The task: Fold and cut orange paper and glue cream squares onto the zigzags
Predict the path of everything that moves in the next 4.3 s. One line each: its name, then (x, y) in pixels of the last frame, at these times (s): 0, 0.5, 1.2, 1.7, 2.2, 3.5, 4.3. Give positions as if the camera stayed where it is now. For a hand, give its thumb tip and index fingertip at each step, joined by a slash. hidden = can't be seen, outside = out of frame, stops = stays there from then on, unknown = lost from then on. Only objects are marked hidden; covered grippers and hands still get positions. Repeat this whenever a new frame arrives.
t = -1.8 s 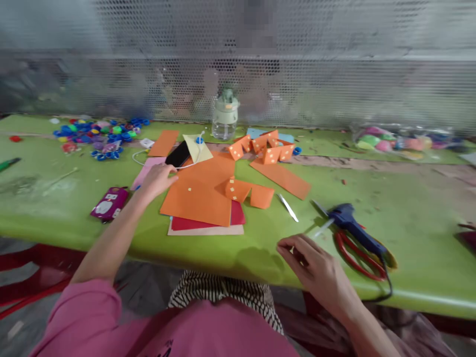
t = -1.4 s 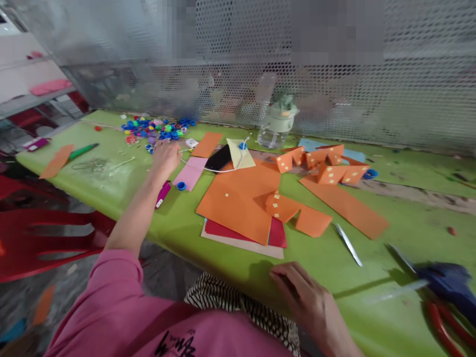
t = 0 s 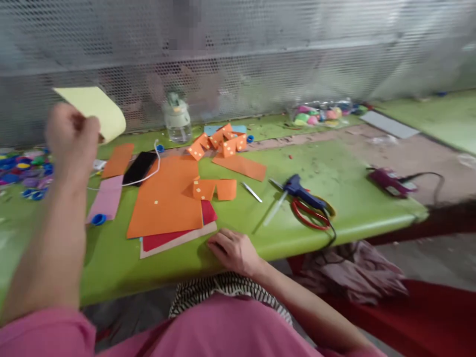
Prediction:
cream paper sheet: (97, 111) (224, 245) (217, 260) (222, 249) (228, 269) (224, 263) (228, 264)
blue hot glue gun: (301, 192) (301, 192) (273, 171) stops
left hand: (99, 125)/(95, 118) (205, 242)/(203, 236) (199, 248)/(195, 246) (209, 240)/(202, 239) (212, 243)/(205, 245) (216, 246)/(220, 236) (223, 255)/(217, 243)
right hand: (210, 243)/(210, 245) (258, 227)/(248, 216) (281, 178)/(280, 169) (302, 217)/(298, 210) (228, 234)/(225, 226) (229, 249)/(225, 244) (230, 247)/(225, 240)

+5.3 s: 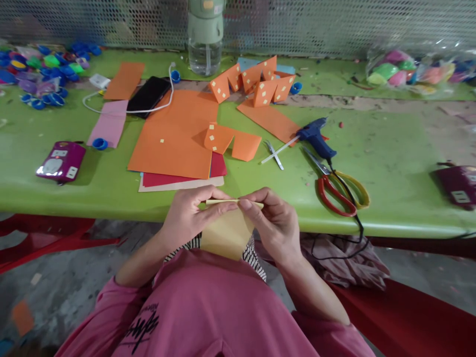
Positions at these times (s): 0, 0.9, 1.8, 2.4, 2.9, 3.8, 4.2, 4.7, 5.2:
cream paper sheet: (228, 228) (233, 232) (242, 218) (242, 219) (240, 219) stops
left hand: (239, 204)/(233, 205) (234, 207)/(235, 207) (235, 208)/(235, 202) (227, 194)/(228, 204) (228, 196)/(226, 204) (234, 199)/(232, 202) (234, 202)/(233, 206) (236, 197)/(233, 191) (238, 199)/(235, 204)
right hand: (240, 200)/(240, 205) (248, 198)/(244, 212) (246, 196)/(245, 205) (247, 191)/(248, 200) (245, 192)/(246, 201) (247, 196)/(243, 199) (244, 198)/(242, 206) (255, 191)/(253, 204) (245, 196)/(244, 201)

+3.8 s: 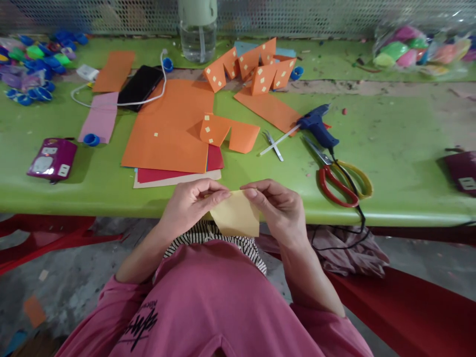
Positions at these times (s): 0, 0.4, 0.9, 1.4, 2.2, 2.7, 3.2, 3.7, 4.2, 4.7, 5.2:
cream paper sheet: (236, 213) (236, 216) (239, 214) (237, 216) (243, 211) (228, 199) (230, 205) (229, 210) (227, 197) (221, 235) (194, 177)
scissors with red and yellow handles: (334, 172) (334, 172) (334, 172) (334, 172) (334, 172) (334, 172) (334, 172) (342, 175) (387, 223) (263, 157) (280, 156)
left hand: (231, 193)/(230, 196) (232, 195)/(230, 199) (233, 191)/(230, 184) (236, 192)/(233, 198) (231, 178)/(229, 180) (223, 166)/(215, 173) (225, 178)/(220, 185) (224, 182)/(219, 186) (209, 165)/(217, 157) (204, 179)/(210, 156) (196, 202)/(201, 184)
right hand: (245, 189)/(241, 192) (242, 191)/(240, 199) (253, 183)/(251, 197) (242, 189)/(242, 194) (263, 183)/(261, 193) (330, 183)/(326, 182) (354, 184)/(355, 188) (348, 189)/(345, 176) (349, 244)/(354, 228) (229, 183)/(248, 167) (220, 168)/(245, 161)

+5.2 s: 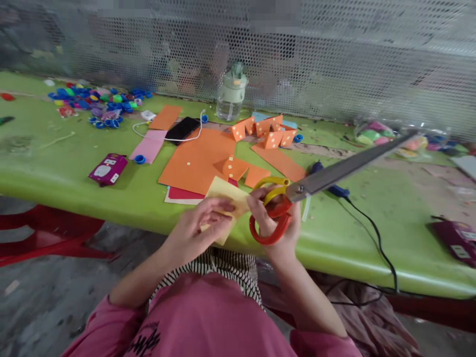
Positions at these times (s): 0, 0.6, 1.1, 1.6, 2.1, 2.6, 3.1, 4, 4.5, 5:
cream paper sheet: (226, 200) (195, 182) (190, 210) (190, 199) (187, 203) (187, 203) (191, 206) stops
scissors with red and yellow handles: (292, 194) (234, 221) (226, 261) (222, 263) (212, 259) (208, 257) (211, 254) stops
left hand: (227, 218)/(229, 206) (194, 183)/(188, 181) (194, 205)/(193, 196) (192, 206)/(192, 200) (185, 218)/(187, 219) (185, 216)/(182, 209) (194, 218)/(185, 213) (196, 221)/(190, 211) stops
right hand: (247, 197)/(265, 195) (219, 243)/(228, 225) (235, 287)/(232, 275) (227, 281)/(228, 281) (216, 277)/(219, 271) (213, 278)/(217, 270) (218, 272)/(217, 265) stops

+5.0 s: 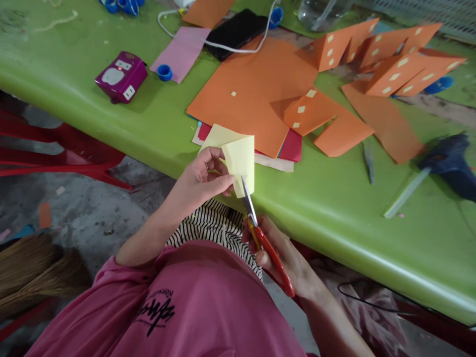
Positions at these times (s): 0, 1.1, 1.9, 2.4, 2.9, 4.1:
cream paper sheet: (237, 160) (237, 161) (236, 161) (236, 161) (233, 162) (229, 187)
left hand: (236, 178)/(229, 162) (237, 179)/(230, 163) (236, 180)/(229, 165) (236, 179)/(228, 164) (232, 170)/(225, 173) (231, 172)/(222, 177)
right hand: (259, 256)/(248, 237) (258, 256)/(249, 238) (257, 254)/(254, 242) (249, 247)/(255, 239) (252, 257)/(253, 240) (256, 262)/(254, 244)

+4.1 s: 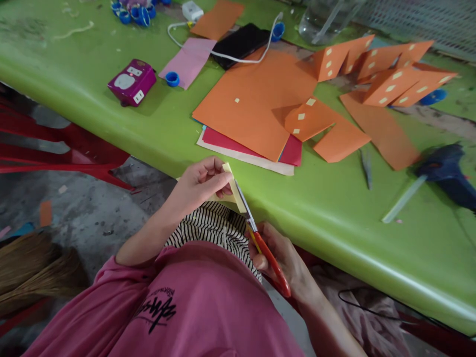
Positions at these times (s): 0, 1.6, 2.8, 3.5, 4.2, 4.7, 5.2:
cream paper sheet: (232, 188) (214, 109) (220, 132) (225, 142) (223, 142) (222, 144) hidden
scissors with red and yellow handles: (255, 232) (325, 212) (285, 236) (288, 228) (286, 225) (283, 223) (282, 218)
left hand: (234, 174)/(225, 179) (237, 175)/(229, 115) (274, 142)/(260, 138) (283, 152)/(279, 152) (274, 157)/(264, 148) (271, 156)/(264, 154) unknown
right hand: (256, 260)/(254, 245) (298, 245)/(277, 214) (271, 268)/(263, 238) (284, 262)/(267, 229) (286, 259)/(268, 232) (280, 254)/(263, 226) (277, 245)/(264, 228)

